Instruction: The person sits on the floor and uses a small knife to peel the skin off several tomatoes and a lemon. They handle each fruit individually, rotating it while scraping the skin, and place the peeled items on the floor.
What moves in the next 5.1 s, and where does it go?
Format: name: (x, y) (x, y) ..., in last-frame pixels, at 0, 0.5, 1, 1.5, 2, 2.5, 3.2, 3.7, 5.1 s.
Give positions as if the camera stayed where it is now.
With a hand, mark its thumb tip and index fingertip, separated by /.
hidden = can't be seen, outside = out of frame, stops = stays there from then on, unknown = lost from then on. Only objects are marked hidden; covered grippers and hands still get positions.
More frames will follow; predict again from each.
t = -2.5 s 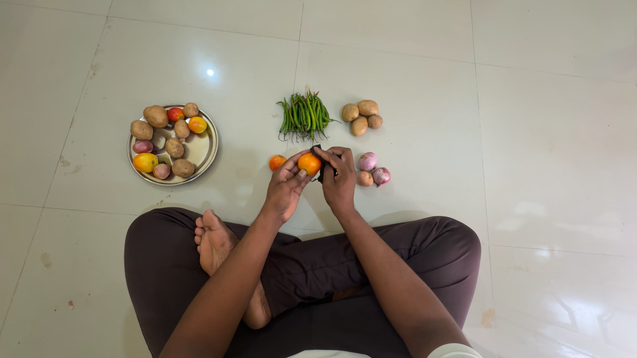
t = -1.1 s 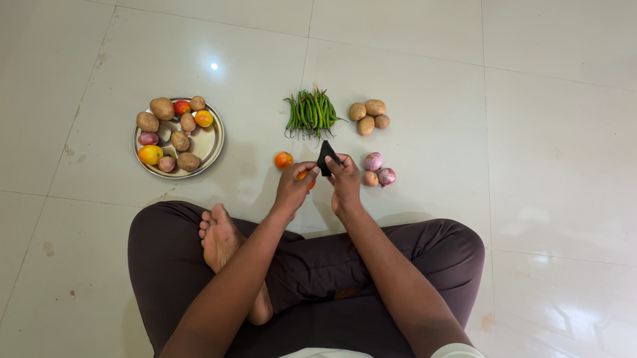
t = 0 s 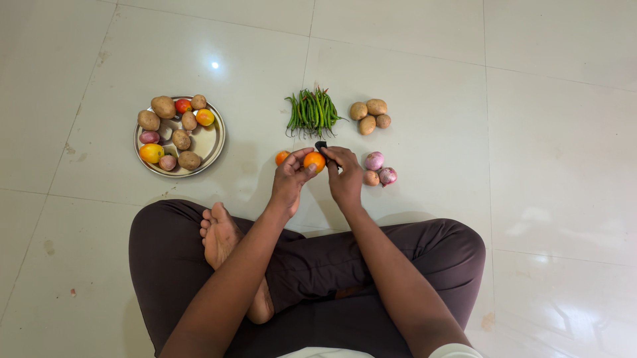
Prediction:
orange-red tomato: (314, 162) (309, 159) (319, 163) (315, 162) (302, 170) (300, 176) (303, 166) (305, 159) (314, 158)
small black folded cloth: (324, 153) (318, 155) (322, 151) (318, 151) (328, 156) (314, 165) (325, 157) (313, 157) (324, 154)
left hand: (314, 164)/(311, 150) (311, 163)/(306, 149) (318, 169)/(316, 151) (313, 168)/(311, 150) (306, 160)/(308, 152) (306, 159)/(304, 164) (302, 162)/(307, 151) (309, 161)/(304, 150) (315, 165)/(311, 148)
right hand: (330, 161)/(324, 148) (325, 164)/(320, 152) (334, 160)/(326, 149) (330, 164)/(319, 148) (333, 155)/(332, 149) (317, 165)/(316, 156) (325, 162)/(322, 147) (321, 171)/(313, 156) (330, 166)/(325, 155)

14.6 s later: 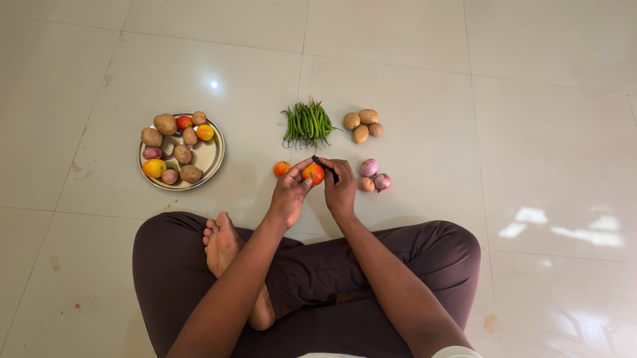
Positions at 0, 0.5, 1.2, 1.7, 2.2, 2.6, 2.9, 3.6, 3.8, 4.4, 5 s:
orange-red tomato: (314, 174) (308, 172) (308, 171) (312, 176) (296, 164) (305, 170) (308, 171) (312, 172) (315, 174) (313, 175) (306, 173)
left hand: (311, 180)/(311, 161) (314, 184)/(307, 161) (311, 181)/(306, 160) (317, 187)/(309, 161) (295, 167)/(293, 152) (315, 179)/(305, 156) (315, 179)/(310, 160) stops
right hand: (329, 171)/(322, 160) (324, 174)/(314, 162) (326, 175)/(320, 162) (328, 173)/(320, 161) (325, 177)/(317, 166) (329, 170)/(320, 161) (325, 174)/(314, 164) (327, 171)/(319, 160) (330, 169)/(322, 157) (328, 169)/(319, 158) (320, 175)/(309, 168)

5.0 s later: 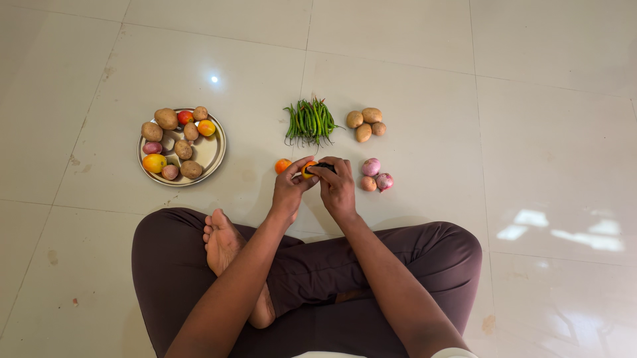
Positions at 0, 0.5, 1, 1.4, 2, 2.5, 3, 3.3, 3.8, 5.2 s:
orange-red tomato: (309, 171) (312, 170) (315, 174) (308, 169) (312, 169) (311, 174) (307, 165) (302, 160) (309, 171) (318, 173)
left hand: (317, 179)/(312, 157) (316, 175)/(311, 159) (321, 183)/(311, 162) (315, 177)/(306, 158) (317, 178)/(310, 158) (320, 183)/(310, 157) (310, 173)/(304, 153) (302, 169)/(297, 147) (318, 181)/(311, 159) (319, 182)/(316, 160)
right hand: (323, 174)/(311, 167) (328, 168)/(321, 155) (329, 169)/(318, 157) (324, 173)/(314, 164) (331, 168)/(321, 155) (324, 174)/(314, 164) (320, 177)/(316, 167) (330, 173)/(324, 162) (325, 173)/(312, 163) (334, 169)/(326, 159)

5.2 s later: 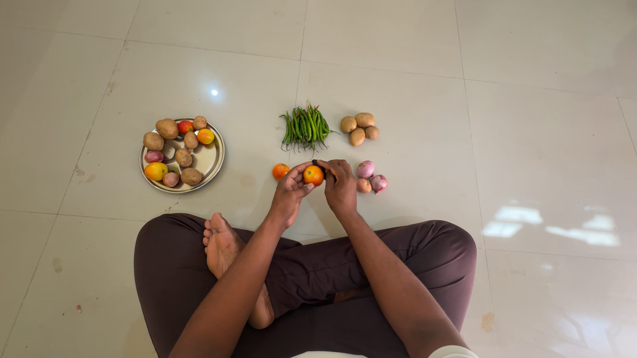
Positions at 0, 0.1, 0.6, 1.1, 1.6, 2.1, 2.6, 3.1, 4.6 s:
orange-red tomato: (314, 176) (310, 176) (308, 177) (295, 166) (301, 172) (308, 172) (301, 173) (305, 170) (297, 172)
small black folded cloth: (317, 164) (317, 168) (311, 170) (314, 179) (306, 172) (318, 165) (307, 174) (318, 168) (321, 172)
left hand: (314, 184)/(311, 163) (315, 183)/(310, 163) (314, 184)/(310, 164) (295, 171)/(292, 156) (311, 180)/(299, 163) (312, 180)/(307, 159) (312, 182)/(300, 164) (307, 178)/(303, 159) (311, 177)/(301, 155)
right hand: (329, 171)/(320, 162) (326, 172)/(318, 162) (323, 176)/(311, 165) (315, 179)/(310, 168) (313, 181)/(303, 171) (326, 171)/(319, 159) (312, 182)/(302, 173) (323, 172)/(318, 161) (326, 174)/(320, 164)

